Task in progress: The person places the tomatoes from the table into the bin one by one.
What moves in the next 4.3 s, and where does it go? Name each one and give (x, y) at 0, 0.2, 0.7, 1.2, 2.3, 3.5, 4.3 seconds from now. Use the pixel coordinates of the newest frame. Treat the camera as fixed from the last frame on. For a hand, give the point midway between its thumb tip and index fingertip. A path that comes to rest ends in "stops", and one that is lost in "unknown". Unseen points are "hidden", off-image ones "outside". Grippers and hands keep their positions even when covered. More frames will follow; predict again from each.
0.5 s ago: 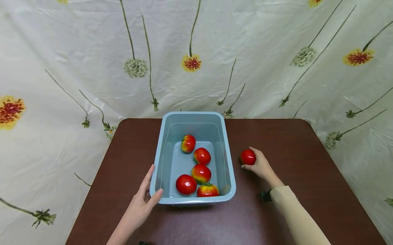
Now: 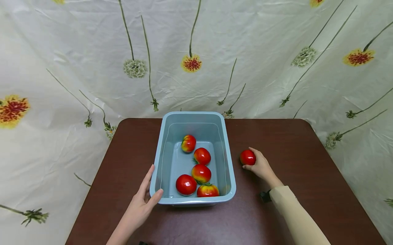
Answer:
red tomato with yellow patch: (247, 158) (247, 158) (248, 154) (247, 149) (238, 130) (212, 141) hidden
right hand: (239, 156) (239, 156) (239, 152) (237, 147) (228, 129) (203, 139) (208, 136)

